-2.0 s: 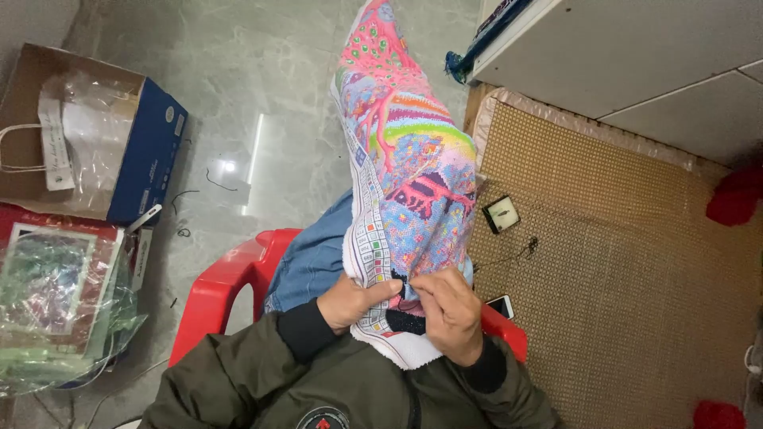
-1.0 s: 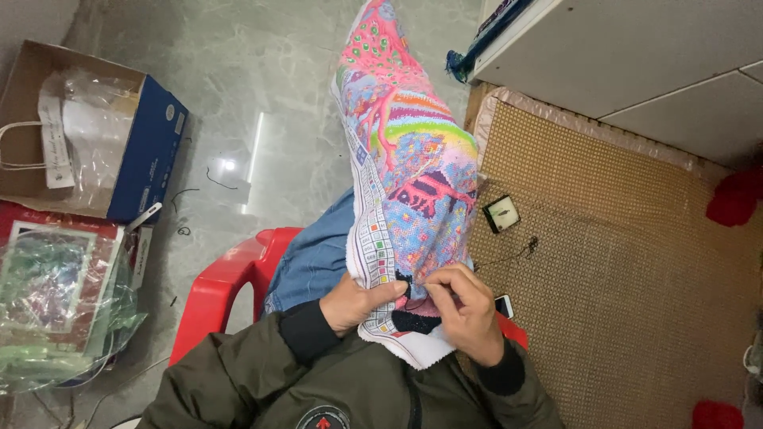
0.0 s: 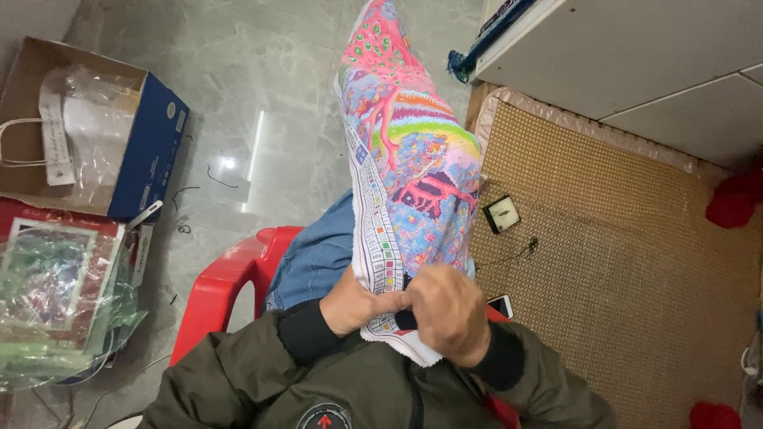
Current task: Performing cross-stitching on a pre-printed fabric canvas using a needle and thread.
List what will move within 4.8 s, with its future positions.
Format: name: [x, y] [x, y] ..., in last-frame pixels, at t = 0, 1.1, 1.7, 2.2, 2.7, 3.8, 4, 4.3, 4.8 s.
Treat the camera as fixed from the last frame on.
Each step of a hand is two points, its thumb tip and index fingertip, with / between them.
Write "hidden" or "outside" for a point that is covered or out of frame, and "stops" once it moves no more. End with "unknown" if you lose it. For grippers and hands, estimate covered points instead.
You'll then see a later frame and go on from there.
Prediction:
needle with black thread: [408, 286] [419, 255] [424, 245] [421, 259] [417, 262] [403, 273] [403, 270] [403, 272] [416, 256]
left hand: [414, 299]/[408, 243] [409, 288]/[408, 268] [412, 275]/[403, 250] [405, 272]/[400, 254] [402, 283]/[406, 246] [399, 275]/[396, 257] [400, 274]/[396, 257] [397, 272]/[392, 259] [410, 270]/[409, 257]
right hand: [421, 287]/[417, 290] [417, 278]/[424, 256] [439, 260]/[435, 245] [434, 279]/[424, 274] [429, 287]/[418, 279] [417, 269]/[404, 278] [415, 267]/[402, 275] [409, 270]/[403, 279] [426, 270]/[416, 260]

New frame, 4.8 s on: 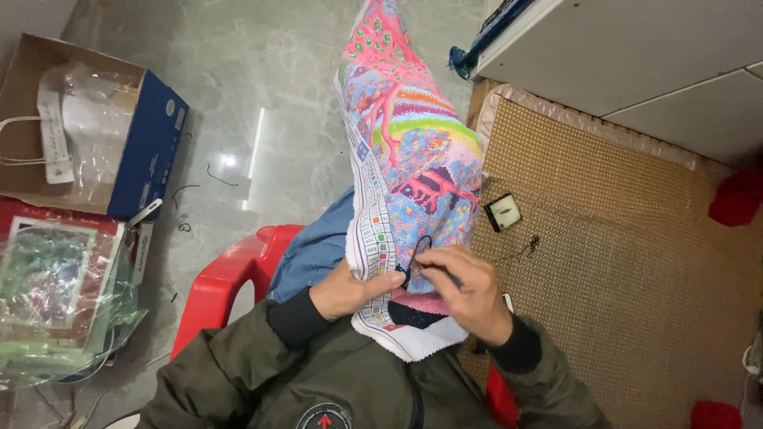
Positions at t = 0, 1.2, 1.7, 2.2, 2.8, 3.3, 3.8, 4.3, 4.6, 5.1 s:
needle with black thread: [417, 255] [413, 283] [416, 322] [399, 302] [405, 271] [421, 287] [411, 279] stops
left hand: [411, 269]/[410, 256] [406, 282]/[411, 248] [407, 286]/[403, 291] [400, 266]/[393, 232] [406, 263]/[396, 235] [399, 275]/[401, 237] [399, 278]/[401, 237] [399, 280]/[403, 247] stops
right hand: [428, 269]/[417, 259] [419, 328]/[418, 338] [428, 373]/[424, 359] [405, 332]/[399, 333] [413, 265]/[420, 251] [438, 289]/[429, 284] [426, 284]/[417, 276] [433, 282]/[417, 277] [425, 279]/[414, 280] [424, 282]/[415, 281]

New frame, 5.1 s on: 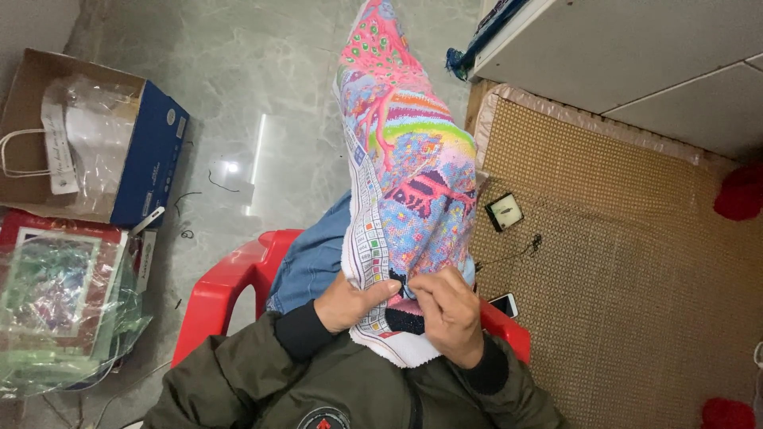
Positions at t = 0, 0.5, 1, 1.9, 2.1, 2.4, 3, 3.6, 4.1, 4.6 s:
needle with black thread: [405, 284] [407, 285] [406, 283] [412, 286] [418, 286] [416, 287] [403, 287] [411, 248] [410, 252] [399, 267]
left hand: [398, 281]/[402, 248] [398, 281]/[401, 247] [398, 285]/[405, 262] [404, 284]/[406, 253] [404, 285]/[407, 254] [406, 286]/[406, 246] [408, 298]/[404, 256] [405, 279]/[400, 261] [406, 283]/[401, 265] [411, 289]/[400, 257]
right hand: [420, 285]/[411, 284] [425, 287]/[413, 282] [420, 285]/[412, 282] [423, 285]/[417, 289] [428, 285]/[425, 286] [424, 286]/[420, 285] [409, 289]/[408, 296] [436, 211]/[432, 218] [416, 279]/[416, 258] [400, 277]/[397, 263]

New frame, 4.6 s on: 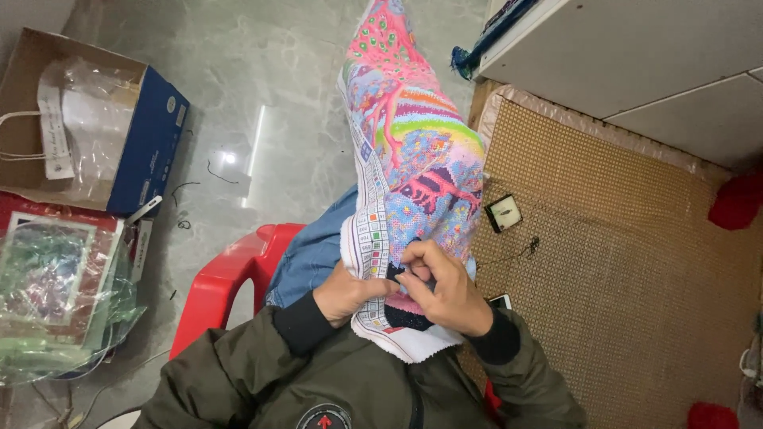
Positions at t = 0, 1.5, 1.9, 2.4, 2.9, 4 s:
left hand: [416, 287]/[406, 255] [401, 281]/[408, 256] [402, 282]/[408, 257] [400, 280]/[404, 246] [405, 273]/[393, 249] [404, 271]/[395, 257]
right hand: [404, 275]/[402, 261] [427, 285]/[418, 279] [427, 284]/[416, 276] [433, 281]/[413, 274] [425, 267]/[406, 277] [416, 267]/[404, 267]

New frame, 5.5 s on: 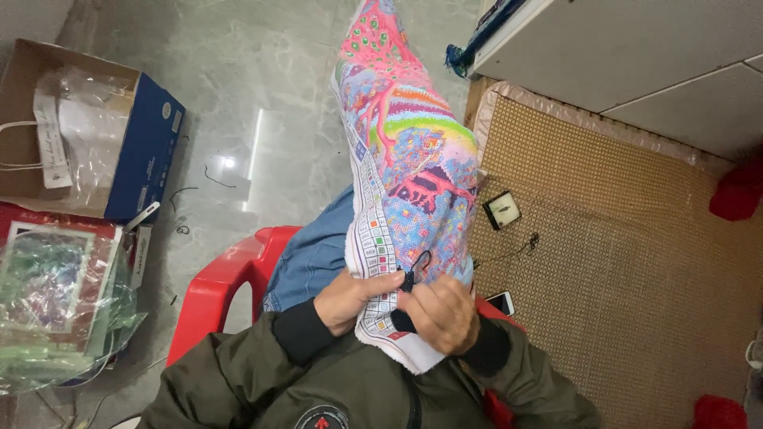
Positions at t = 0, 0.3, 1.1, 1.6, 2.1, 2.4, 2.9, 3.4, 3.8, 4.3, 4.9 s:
needle with black thread: [417, 267] [413, 299] [398, 318] [415, 291] [410, 288] [410, 288] [409, 286] [410, 288] [409, 287] [411, 288] [400, 290]
left hand: [402, 276]/[410, 254] [405, 292]/[406, 259] [405, 274]/[407, 248] [400, 283]/[404, 253] [398, 283]/[403, 254] [398, 284]/[402, 253] [398, 280]/[402, 249] [408, 277]/[405, 268] [411, 270]/[405, 255] [417, 283]/[410, 266] [404, 297]/[402, 245]
right hand: [403, 304]/[403, 296] [422, 355]/[418, 350] [388, 377]/[381, 375] [432, 293]/[422, 286] [426, 287]/[416, 278] [426, 286]/[415, 279] [432, 286]/[414, 279] [421, 281]/[411, 285] [419, 280]/[407, 283] [419, 284]/[413, 285] [413, 292]/[401, 291]

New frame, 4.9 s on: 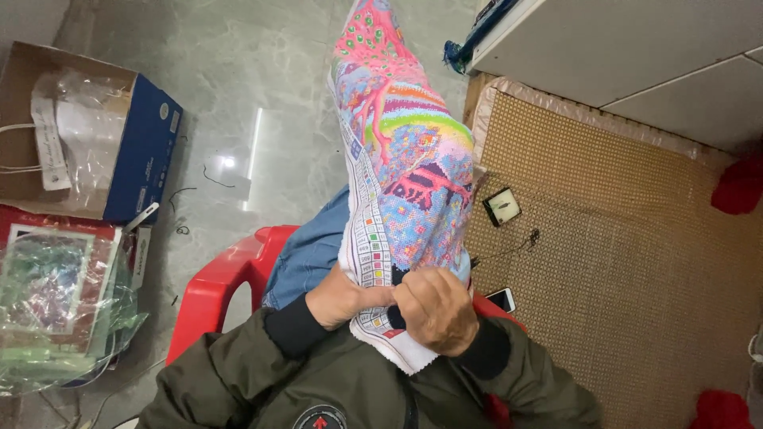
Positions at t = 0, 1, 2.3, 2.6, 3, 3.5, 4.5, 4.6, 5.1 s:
needle with black thread: [397, 286] [389, 278] [414, 259] [410, 260] [410, 259] [409, 259] [402, 273] [401, 274] [410, 264]
left hand: [402, 294]/[399, 242] [405, 289]/[400, 251] [400, 283]/[392, 262] [404, 275]/[396, 261] [404, 273]/[394, 259] [393, 277]/[398, 247] [392, 267]/[387, 258] [398, 266]/[388, 252] [399, 276]/[400, 249]
right hand: [410, 288]/[399, 288] [391, 285]/[389, 285] [425, 277]/[414, 275] [422, 277]/[405, 274] [423, 280]/[406, 275] [417, 272]/[405, 268] [405, 270]/[397, 275] [406, 271]/[397, 272] [423, 277]/[414, 262]

